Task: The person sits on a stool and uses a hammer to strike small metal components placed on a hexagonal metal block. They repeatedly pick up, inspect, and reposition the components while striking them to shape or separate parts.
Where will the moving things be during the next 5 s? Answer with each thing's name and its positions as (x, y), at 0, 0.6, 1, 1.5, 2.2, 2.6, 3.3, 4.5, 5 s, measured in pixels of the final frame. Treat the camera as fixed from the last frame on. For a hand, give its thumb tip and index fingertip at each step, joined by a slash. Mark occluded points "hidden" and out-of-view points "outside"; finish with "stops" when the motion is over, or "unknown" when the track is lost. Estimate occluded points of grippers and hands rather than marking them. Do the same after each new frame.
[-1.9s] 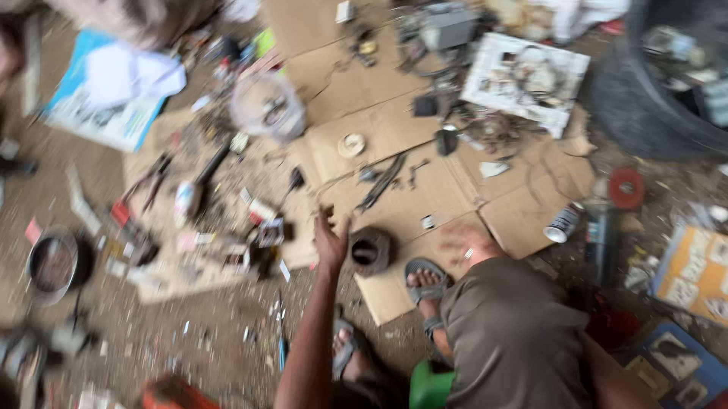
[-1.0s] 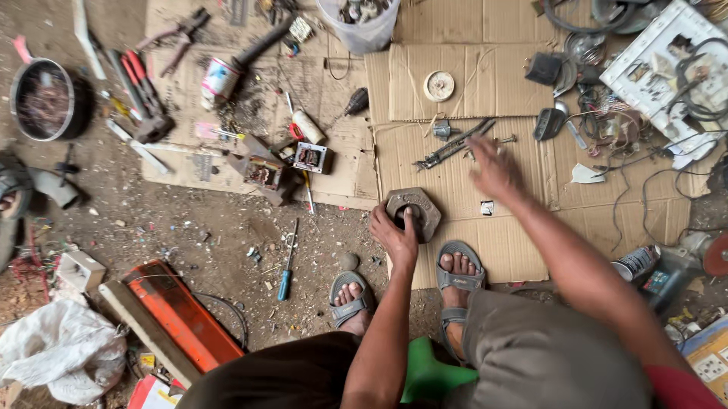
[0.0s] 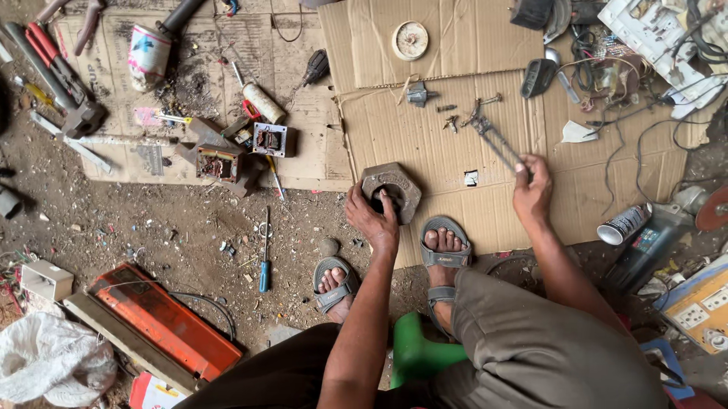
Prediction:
long dark metal bracket: (497, 142) (458, 162) (389, 190) (371, 190) (266, 82) stops
left hand: (384, 194)/(359, 182) (382, 193)/(356, 182) (390, 196)/(377, 183) (370, 188)/(367, 184) (301, 133)/(274, 119) (344, 191)/(335, 180) (355, 189)/(345, 173) (100, 131)/(102, 123) unknown
right hand: (520, 166)/(522, 158) (484, 180)/(484, 169) (415, 214)/(410, 194) (419, 221)/(414, 215) (446, 207)/(443, 207) (467, 135)/(470, 113) (451, 135)/(451, 124) (445, 195)/(435, 179) (470, 127)/(466, 111)

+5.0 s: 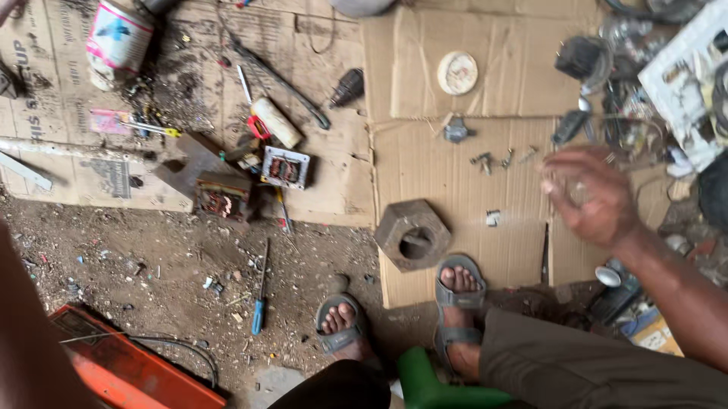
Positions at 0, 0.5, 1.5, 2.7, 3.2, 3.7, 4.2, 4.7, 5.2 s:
small sledge hammer: hidden (487, 234) (508, 210) (506, 204) stops
small brass metal component: (481, 161) (481, 161) hidden (461, 236) (445, 241) (455, 192) (464, 145) (461, 177) (412, 229)
right hand: (540, 186)/(540, 170) (475, 254)/(475, 226) (502, 243)/(512, 241) (471, 235)/(468, 235) (445, 246)/(443, 248) (479, 237)/(477, 239) (473, 156)/(472, 140) (462, 187)/(464, 173) (421, 233)/(417, 220)

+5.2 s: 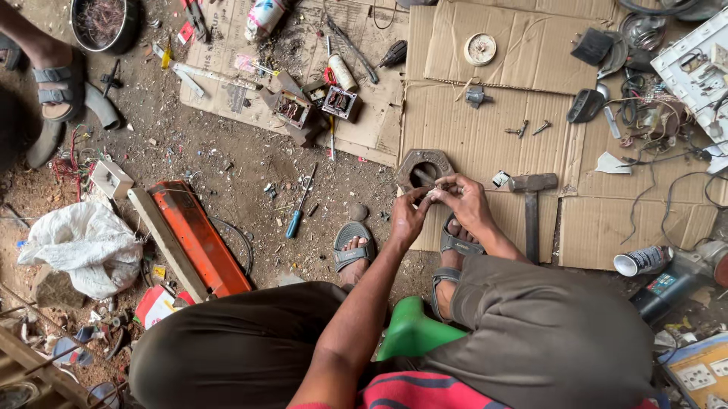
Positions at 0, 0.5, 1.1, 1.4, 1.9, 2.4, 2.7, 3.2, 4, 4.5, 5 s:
small sledge hammer: (532, 199) (534, 201) (517, 197) (438, 198) (428, 192) (433, 183) (430, 187) (438, 178) (432, 185) stops
small brass metal component: (432, 193) (395, 184) (401, 185) stops
left hand: (434, 197)/(430, 187) (393, 184)/(391, 181) (401, 192)/(398, 188) (404, 192)/(401, 190) (407, 191)/(402, 191) (406, 190)/(402, 192) (408, 190)/(403, 192) (404, 188)/(401, 189) (411, 191)/(402, 190) (403, 191)/(401, 187) (402, 190)/(399, 187)
right hand: (438, 194)/(438, 184) (514, 222)/(534, 207) (504, 234)/(509, 236) (452, 228)/(458, 221) (450, 222)/(456, 216) (452, 217)/(461, 212) (452, 216)/(459, 211) (458, 212)/(466, 208) (452, 220)/(459, 213) stops

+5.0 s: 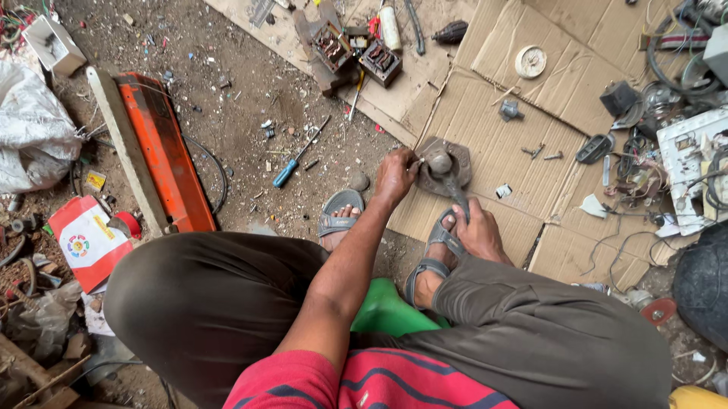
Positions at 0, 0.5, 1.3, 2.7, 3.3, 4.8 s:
small sledge hammer: (445, 170) (451, 169) (455, 161) (493, 183) (506, 244) (506, 244)
small brass metal component: (420, 161) (423, 163) (418, 160) (441, 155) (511, 161) (512, 176)
left hand: (417, 167)/(415, 163) (419, 167)/(417, 161) (420, 167)/(417, 163) (441, 157)/(439, 152) (506, 173)/(503, 152) (499, 167)/(507, 168)
right hand: (459, 207)/(467, 205) (465, 205)/(472, 208) (466, 202)/(474, 201) (495, 204)/(509, 192) (525, 169)/(529, 160) (525, 180)/(531, 174)

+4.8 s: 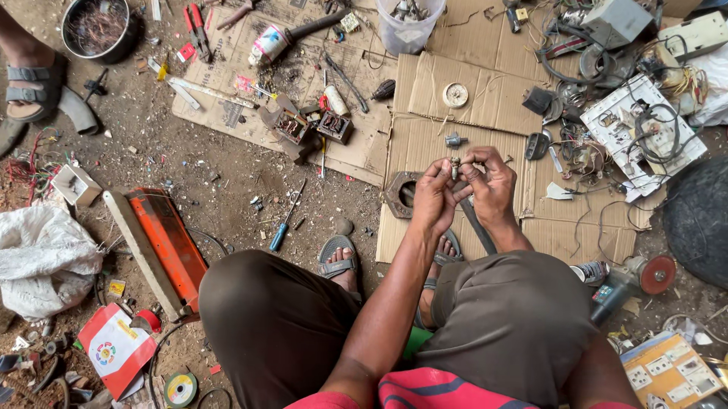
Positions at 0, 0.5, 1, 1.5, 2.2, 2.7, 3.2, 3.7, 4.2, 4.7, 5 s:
small sledge hammer: (475, 223) (475, 223) (475, 223) (475, 223) (475, 223) (475, 223) (467, 187) (437, 177) (428, 180) (416, 176) (421, 182)
small brass metal component: (455, 166) (452, 178) (435, 172) (376, 175) (396, 164) (419, 176) (403, 179) stops
left hand: (444, 163)/(451, 162) (443, 176)/(447, 161) (422, 168)/(429, 170) (364, 175)/(373, 176) (389, 167)/(393, 164) (413, 182)/(412, 175) (400, 182)/(397, 179) (397, 180)/(398, 176) (397, 184)/(398, 180) stops
right hand: (463, 165)/(466, 159) (455, 175)/(457, 167) (445, 174)/(445, 169) (396, 177)/(389, 165) (406, 167)/(399, 155) (425, 181)/(423, 171) (479, 229)/(491, 220) (458, 213)/(460, 188) (453, 212)/(453, 188) (447, 208)/(445, 184) (447, 210)/(446, 187)

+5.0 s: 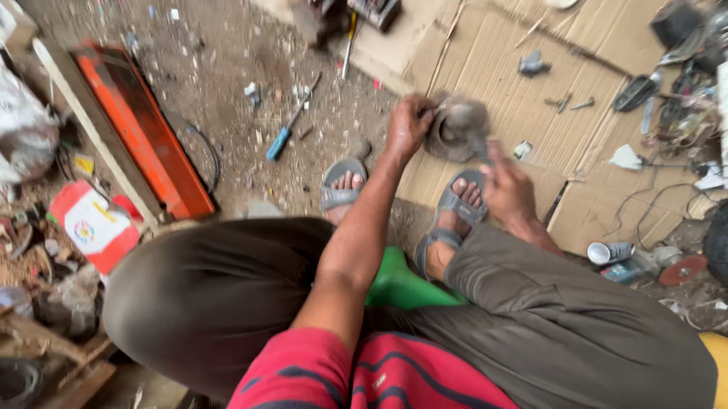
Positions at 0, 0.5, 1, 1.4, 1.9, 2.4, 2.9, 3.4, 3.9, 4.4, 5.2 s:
small sledge hammer: (470, 127) (464, 112) (487, 97) (474, 118) (488, 119) (496, 106) (500, 124) (472, 123) (472, 114) (469, 114) (532, 151)
right hand: (487, 167)/(496, 138) (486, 159)/(495, 127) (497, 158)/(511, 128) (488, 166)/(497, 142) (496, 171)/(509, 146) (497, 167)/(512, 138) (494, 172)/(509, 145) (484, 171)/(497, 142) (488, 163)/(499, 134) (491, 167)/(503, 136) (524, 193)/(537, 179)

